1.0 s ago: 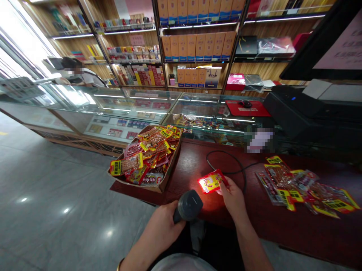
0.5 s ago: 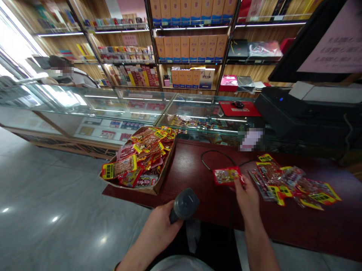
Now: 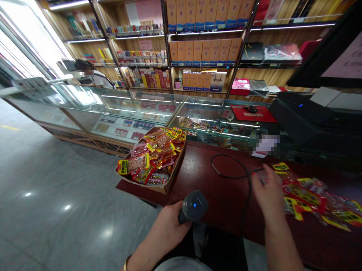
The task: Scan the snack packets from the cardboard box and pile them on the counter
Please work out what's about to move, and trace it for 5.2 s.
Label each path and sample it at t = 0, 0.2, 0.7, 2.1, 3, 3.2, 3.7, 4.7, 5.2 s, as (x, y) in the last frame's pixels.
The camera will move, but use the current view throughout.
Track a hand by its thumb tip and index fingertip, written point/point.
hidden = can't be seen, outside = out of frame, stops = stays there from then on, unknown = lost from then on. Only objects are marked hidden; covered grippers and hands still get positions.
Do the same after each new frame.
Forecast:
handheld barcode scanner: (193, 207) (188, 206) (180, 205) (195, 205) (194, 202) (194, 203) (178, 203) (198, 208) (194, 204)
yellow-ended spicy strip packet: hidden hidden (177, 162) (227, 179) (273, 185) (301, 193) (282, 184) stops
clear dark-red snack packet: (158, 179) (158, 179) (158, 179) (158, 179) (158, 179) (158, 179) (158, 180) (235, 192) (235, 194)
left hand: (186, 222)/(195, 218) (180, 221)/(188, 216) (175, 220)/(183, 214) (191, 218)/(197, 216) (193, 214)/(196, 211) (192, 216)/(196, 215) (178, 217)/(182, 216) (192, 221)/(199, 218) (195, 218)/(196, 219)
right hand: (254, 173)/(259, 164) (181, 170)/(180, 168) (195, 155)/(192, 156) (232, 186)/(232, 187) (274, 196)/(273, 195) (309, 203)/(310, 196) (166, 174)/(168, 172) (248, 194)/(247, 195) (248, 196)/(250, 201)

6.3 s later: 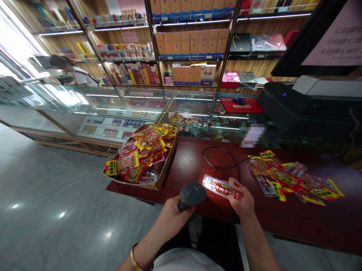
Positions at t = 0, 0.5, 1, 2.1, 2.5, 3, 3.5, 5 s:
handheld barcode scanner: (192, 196) (186, 196) (185, 197) (178, 204) (163, 209) (158, 199) (175, 193) (186, 202)
clear dark-red snack packet: (222, 188) (249, 179) hidden (294, 177) stops
yellow-ended spicy strip packet: hidden hidden (146, 140) (146, 140) (146, 140) (148, 140) (209, 177) (201, 182)
left hand: (194, 207)/(195, 208) (189, 207)/(188, 210) (187, 211)/(189, 211) (176, 219)/(183, 215) (167, 222)/(169, 221) (164, 210)/(162, 212) (178, 203)/(177, 204) (184, 214)/(189, 209)
right hand: (234, 187)/(234, 189) (263, 181)/(262, 183) unknown

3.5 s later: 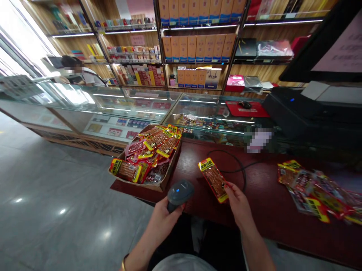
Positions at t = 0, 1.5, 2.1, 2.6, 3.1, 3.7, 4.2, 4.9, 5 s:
handheld barcode scanner: (180, 195) (191, 204) (192, 207) (192, 204) (190, 205) (172, 207) (189, 201) (191, 196) (191, 197)
yellow-ended spicy strip packet: (214, 180) (207, 185) (210, 186) (237, 179) (292, 200) (288, 205) stops
yellow-ended spicy strip packet: hidden hidden hidden hidden hidden (162, 154) (210, 179) (207, 181) (207, 181)
left hand: (183, 205)/(181, 207) (189, 217)/(194, 212) (188, 221)/(195, 217) (188, 217)/(194, 214) (185, 219)/(192, 215) (169, 221)/(175, 218) (185, 215)/(190, 212) (192, 208)/(194, 209) (192, 208)/(194, 209)
right hand: (224, 185)/(222, 183) (213, 187)/(209, 181) (215, 186)/(210, 181) (244, 184)/(241, 177) (269, 181)/(270, 172) (167, 153)/(164, 145) (223, 184)/(224, 181) (217, 192)/(220, 184) (217, 192)/(220, 184)

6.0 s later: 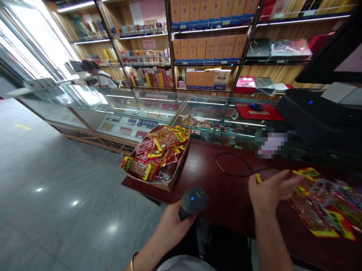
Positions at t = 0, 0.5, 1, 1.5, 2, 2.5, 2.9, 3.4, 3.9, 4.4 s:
handheld barcode scanner: (194, 202) (189, 199) (190, 205) (178, 205) (198, 203) (199, 204) (200, 203) (200, 204) (185, 204) (193, 205)
yellow-ended spicy strip packet: (274, 183) (282, 190) (288, 191) stops
yellow-ended spicy strip packet: hidden hidden (170, 140) (170, 142) (227, 189) (227, 189) (233, 188) (325, 204) (304, 199) (304, 199)
left hand: (194, 216)/(198, 214) (189, 211)/(192, 210) (190, 219)/(195, 216) (178, 219)/(183, 217) (195, 215)/(200, 213) (196, 217)/(200, 216) (197, 216)/(200, 214) (195, 217)/(200, 216) (181, 218)/(186, 217) (189, 218)/(194, 217)
right hand: (254, 176)/(291, 171) (282, 198)/(290, 192) (192, 154)/(189, 148) (182, 148)/(179, 146) (233, 195)/(232, 182) (236, 198)/(230, 185) (243, 196)/(239, 184) (293, 188)/(306, 178) (176, 150)/(174, 150) (180, 152)/(178, 150)

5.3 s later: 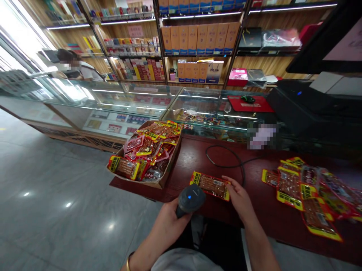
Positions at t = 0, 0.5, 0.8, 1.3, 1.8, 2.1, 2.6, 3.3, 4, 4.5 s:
handheld barcode scanner: (191, 200) (190, 199) (191, 200) (195, 199) (185, 201) (176, 205) (181, 205) (175, 205) (190, 198) (192, 198)
yellow-ended spicy strip packet: (211, 185) (210, 179) (212, 177) (258, 172) (295, 186) stops
yellow-ended spicy strip packet: (147, 145) (147, 145) (147, 145) (147, 145) (147, 145) (147, 145) (150, 156) (168, 149) (214, 176) (214, 177)
left hand: (188, 213)/(192, 210) (190, 211)/(194, 210) (192, 212)/(196, 211) (193, 213)/(197, 212) (182, 217)/(188, 214) (172, 222)/(179, 220) (177, 221)/(182, 220) (175, 221)/(178, 222) (191, 210)/(194, 209) (192, 212)/(195, 212)
right hand: (224, 182)/(221, 177) (223, 185)/(220, 176) (224, 186)/(221, 176) (267, 187)/(271, 179) unknown

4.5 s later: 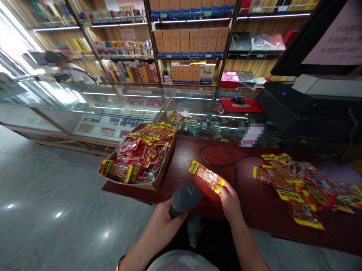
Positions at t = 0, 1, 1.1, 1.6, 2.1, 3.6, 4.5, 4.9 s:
handheld barcode scanner: (186, 199) (192, 199) (191, 200) (194, 200) (176, 202) (180, 199) (185, 197) (177, 200)
yellow-ended spicy strip packet: (207, 177) (305, 181) (302, 180) (299, 174) stops
clear dark-red snack packet: hidden hidden hidden hidden hidden (208, 183) (277, 195) (276, 206)
left hand: (185, 212)/(189, 212) (192, 212)/(191, 217) (191, 211)/(191, 215) (193, 212)/(195, 214) (176, 216)/(182, 212) (179, 209)/(183, 208) (184, 208)/(187, 208) (176, 214)/(181, 210)
right hand: (217, 184)/(214, 177) (302, 186)/(318, 183) (299, 185)/(334, 188) (282, 176)/(287, 171) (200, 162)/(198, 154) (215, 185)/(209, 179) (284, 200)/(282, 195) (215, 171)/(211, 165)

